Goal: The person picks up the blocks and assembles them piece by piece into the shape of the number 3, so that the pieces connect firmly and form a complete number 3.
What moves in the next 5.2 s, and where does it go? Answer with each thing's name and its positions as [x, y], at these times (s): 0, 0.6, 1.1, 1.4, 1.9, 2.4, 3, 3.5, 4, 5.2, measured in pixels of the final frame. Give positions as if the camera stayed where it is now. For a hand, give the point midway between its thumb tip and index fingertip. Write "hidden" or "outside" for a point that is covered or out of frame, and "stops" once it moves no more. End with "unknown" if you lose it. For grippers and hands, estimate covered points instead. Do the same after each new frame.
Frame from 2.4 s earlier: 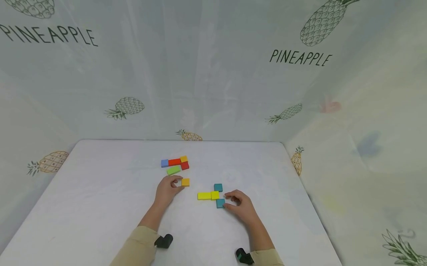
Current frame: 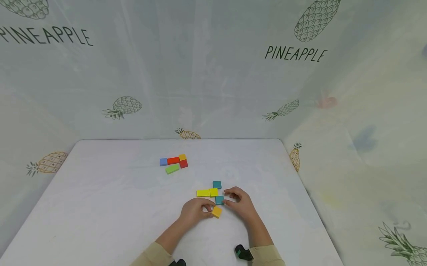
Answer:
left hand: [215, 215] [214, 214] [214, 216] [215, 215] [215, 215] [215, 215] [216, 215] [213, 213] [177, 183] [168, 173]
right hand: [225, 199] [224, 208] [222, 215] [222, 215] [222, 214] [222, 215] [221, 215] [223, 212] [224, 209] [223, 209]

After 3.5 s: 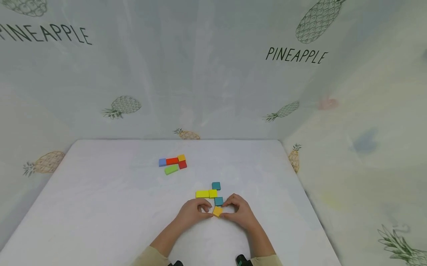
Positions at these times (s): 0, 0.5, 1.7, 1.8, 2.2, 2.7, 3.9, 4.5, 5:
light green rectangular block: [171, 169] [171, 169] [172, 169] [172, 169] [172, 169] [178, 175] [202, 204] [205, 213] [204, 217]
left hand: [213, 214] [176, 183] [166, 173] [166, 173] [166, 174] [173, 179] [199, 209] [202, 218] [201, 221]

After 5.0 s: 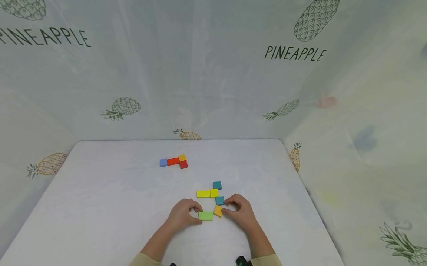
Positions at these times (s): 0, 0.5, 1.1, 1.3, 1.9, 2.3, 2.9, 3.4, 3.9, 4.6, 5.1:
left hand: [203, 221] [201, 221] [202, 222] [202, 222] [202, 222] [197, 206] [183, 176] [182, 170] [182, 168] [182, 170] [184, 175]

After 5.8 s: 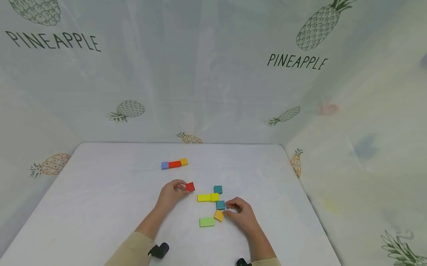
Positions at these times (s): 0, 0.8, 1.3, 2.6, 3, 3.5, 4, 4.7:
red square block: [190, 187] [194, 207] [193, 216] [195, 223] stops
left hand: [187, 190] [191, 212] [191, 221] [193, 228] [193, 228] [194, 228] [193, 216] [175, 180]

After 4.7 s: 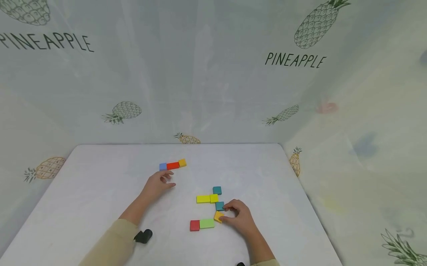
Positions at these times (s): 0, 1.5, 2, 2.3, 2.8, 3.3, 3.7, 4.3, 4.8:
light blue square block: [163, 167] [163, 167] [163, 166] [166, 162] [190, 166] [205, 174] [211, 178] stops
left hand: [173, 182] [159, 169] [159, 169] [164, 165] [188, 169] [204, 178] [210, 182] stops
right hand: [222, 216] [222, 217] [222, 216] [222, 216] [222, 216] [224, 202] [223, 187] [217, 181] [217, 181]

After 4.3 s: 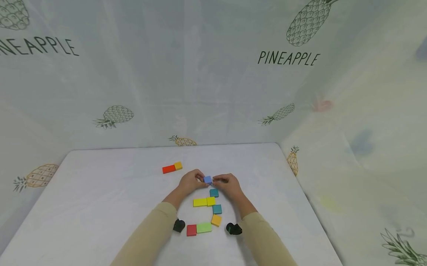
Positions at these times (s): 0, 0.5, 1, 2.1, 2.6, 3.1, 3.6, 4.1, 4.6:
left hand: [206, 184] [207, 184] [206, 185] [207, 187] [207, 185] [189, 176] [169, 173] [163, 172] [163, 171]

